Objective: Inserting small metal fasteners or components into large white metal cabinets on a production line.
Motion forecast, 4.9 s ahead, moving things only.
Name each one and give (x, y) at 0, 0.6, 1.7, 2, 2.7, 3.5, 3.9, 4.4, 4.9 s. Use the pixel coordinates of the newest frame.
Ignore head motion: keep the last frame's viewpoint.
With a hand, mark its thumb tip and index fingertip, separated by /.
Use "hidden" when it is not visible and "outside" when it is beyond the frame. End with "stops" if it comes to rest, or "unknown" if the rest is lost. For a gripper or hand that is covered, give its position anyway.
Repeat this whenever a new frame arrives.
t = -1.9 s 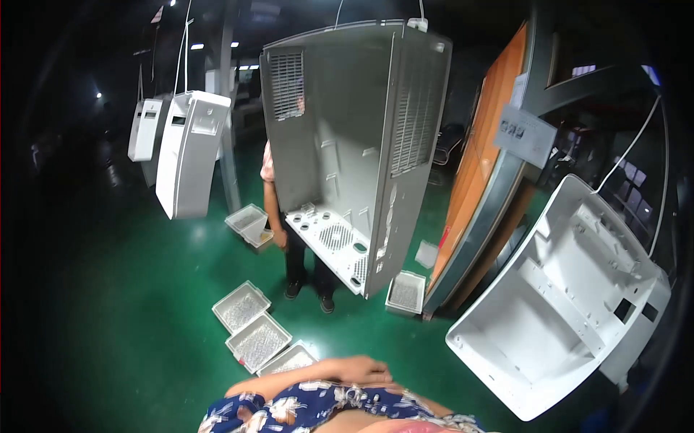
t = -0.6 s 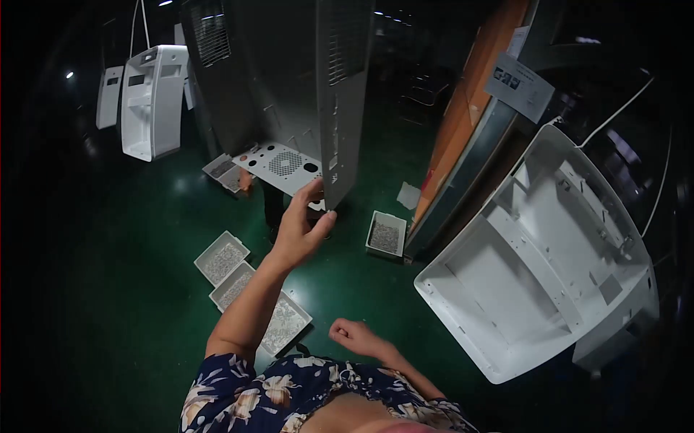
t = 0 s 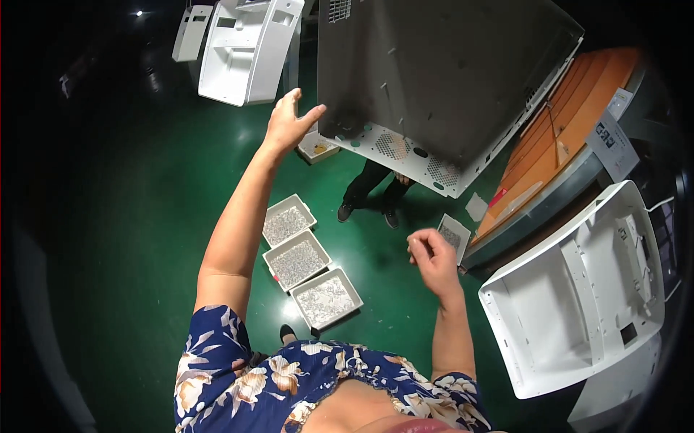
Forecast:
vented white metal cabinet housing: (434, 70) (421, 56) (399, 62) (413, 54) (415, 51) (383, 42) (395, 44) (409, 47) (403, 47)
left hand: (320, 110)/(297, 91) (310, 95)/(313, 74) (301, 102)/(303, 82) (306, 99)/(308, 76) (321, 99)/(319, 78) (300, 98)/(294, 77) (299, 97)/(293, 78) (330, 104)/(321, 84) (323, 104)/(313, 87)
right hand: (414, 240)/(413, 242) (410, 106)/(407, 118) (439, 126)/(433, 124) (439, 117)/(436, 118) (384, 106)/(384, 113) (312, 104)/(315, 102) (320, 100)/(319, 106) (374, 115)/(362, 118) (355, 124)/(349, 120)

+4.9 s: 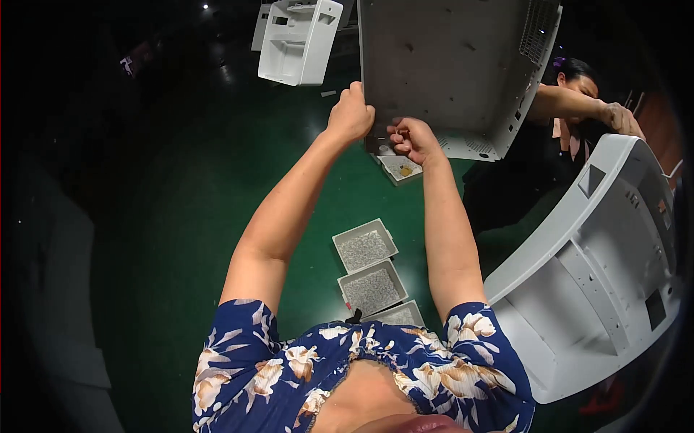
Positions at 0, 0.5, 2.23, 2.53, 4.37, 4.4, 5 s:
vented white metal cabinet housing: (450, 56) (439, 56) hidden hidden (405, 40) (404, 42) (403, 45)
left hand: (366, 105)/(358, 90) (359, 100)/(352, 84) (397, 90)/(388, 73) (362, 86)/(361, 64) (311, 119)/(302, 98) (307, 122)/(298, 102) (316, 134)/(307, 115)
right hand: (397, 126)/(394, 122) (382, 117)/(384, 116) (436, 249)/(432, 250) (434, 288)/(431, 291) (409, 246)/(409, 249) (403, 207)/(402, 210) (441, 25)/(430, 33)

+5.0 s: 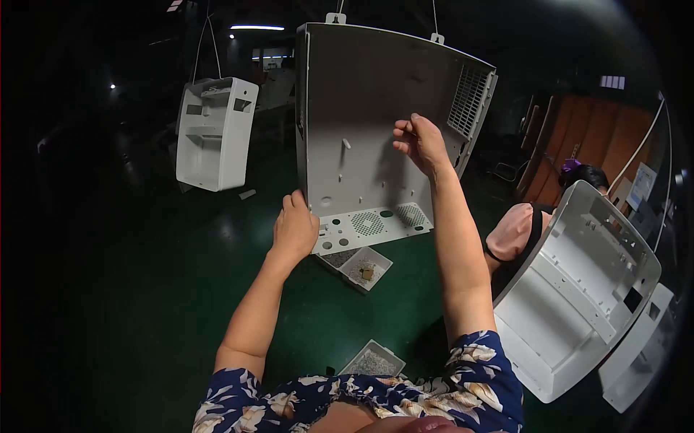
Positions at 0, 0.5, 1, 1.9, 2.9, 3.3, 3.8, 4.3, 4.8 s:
vented white metal cabinet housing: (385, 135) (393, 141) (395, 142) (386, 147) (398, 138) (394, 133) (396, 131) (402, 127) (401, 143)
left hand: (308, 215)/(299, 197) (314, 223)/(305, 205) (312, 223)/(303, 208) (310, 222)/(300, 209) (314, 225)/(301, 213) (317, 224)/(309, 213) (312, 221)/(300, 207) (315, 224)/(302, 211) (316, 232)/(304, 219)
right hand: (416, 115)/(406, 122) (427, 82)/(428, 91) (417, 58)/(413, 59) (354, 164)/(354, 176) (451, 64)/(451, 58) (455, 67)/(447, 52) (346, 60)/(339, 61) (297, 47)/(301, 47) (306, 99)/(313, 126)

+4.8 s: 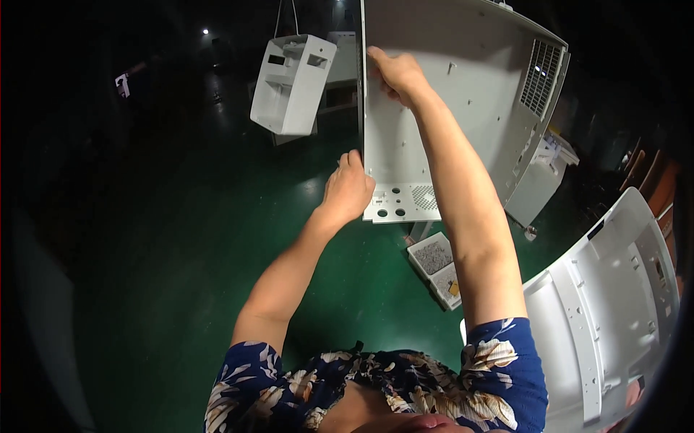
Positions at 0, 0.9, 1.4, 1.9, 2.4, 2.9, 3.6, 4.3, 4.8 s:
vented white metal cabinet housing: (455, 108) (423, 98) (445, 117) stops
curved white cabinet shell with crossbar: (591, 319) (591, 319) (591, 319) (591, 319) (550, 312) (531, 309) (591, 327) (613, 320) (591, 298)
handful of small white caps: hidden (416, 370) (436, 419) outside outside outside hidden hidden hidden
left hand: (363, 178)/(355, 164) (345, 174)/(337, 157) (367, 363)/(367, 367) (502, 309)/(504, 305) (571, 225)/(567, 220) (550, 221)/(543, 209) (571, 255)/(561, 249) (617, 280)/(613, 278) (554, 242)/(551, 241)
right hand: (371, 51)/(377, 77) (414, 362)/(412, 364) (444, 408)/(439, 414) outside outside outside (601, 411)/(606, 406) (640, 308)/(637, 310) (611, 274)/(610, 276)

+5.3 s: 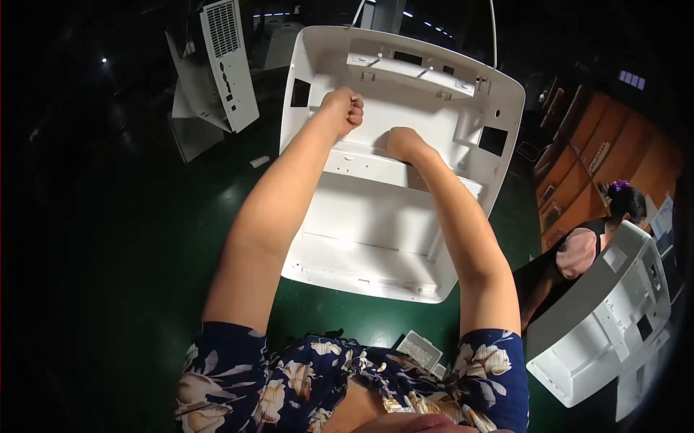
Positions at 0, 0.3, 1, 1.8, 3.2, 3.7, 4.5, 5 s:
curved white cabinet shell with crossbar: (396, 162) (400, 167) (396, 163) (370, 158) (365, 155) (363, 163) (369, 147) (366, 157)
left hand: (354, 101)/(359, 101) (363, 81)/(369, 80) (374, 79)/(376, 75) (349, 206)/(357, 204) (284, 213)/(282, 209) (268, 212)/(266, 208) (282, 203)/(284, 192) (278, 212)/(281, 201)
right hand: (393, 142)/(393, 144) (450, 116)/(445, 117) (437, 93)/(437, 89) (338, 208)/(338, 201) (369, 40)/(372, 45) (467, 79)/(457, 86) (468, 92)/(460, 95) (460, 88)/(452, 85)

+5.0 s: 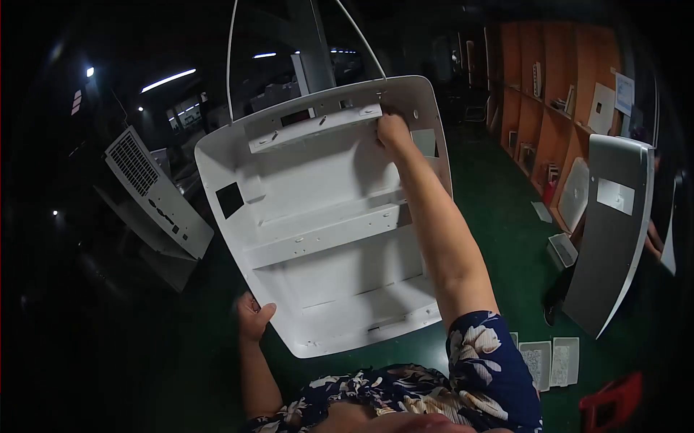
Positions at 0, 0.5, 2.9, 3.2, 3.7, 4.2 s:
curved white cabinet shell with crossbar: (325, 220) (328, 219) (308, 221) stops
handful of small white caps: hidden hidden outside outside (582, 385) hidden
left hand: (272, 303)/(270, 292) (281, 306)/(275, 306) (497, 383)/(497, 387) (536, 363)/(524, 364) (508, 365)/(504, 368) (485, 342)/(483, 339)
right hand: (380, 108)/(371, 110) (274, 190)/(281, 194) outside outside (591, 380)/(583, 383) (625, 299)/(622, 299)

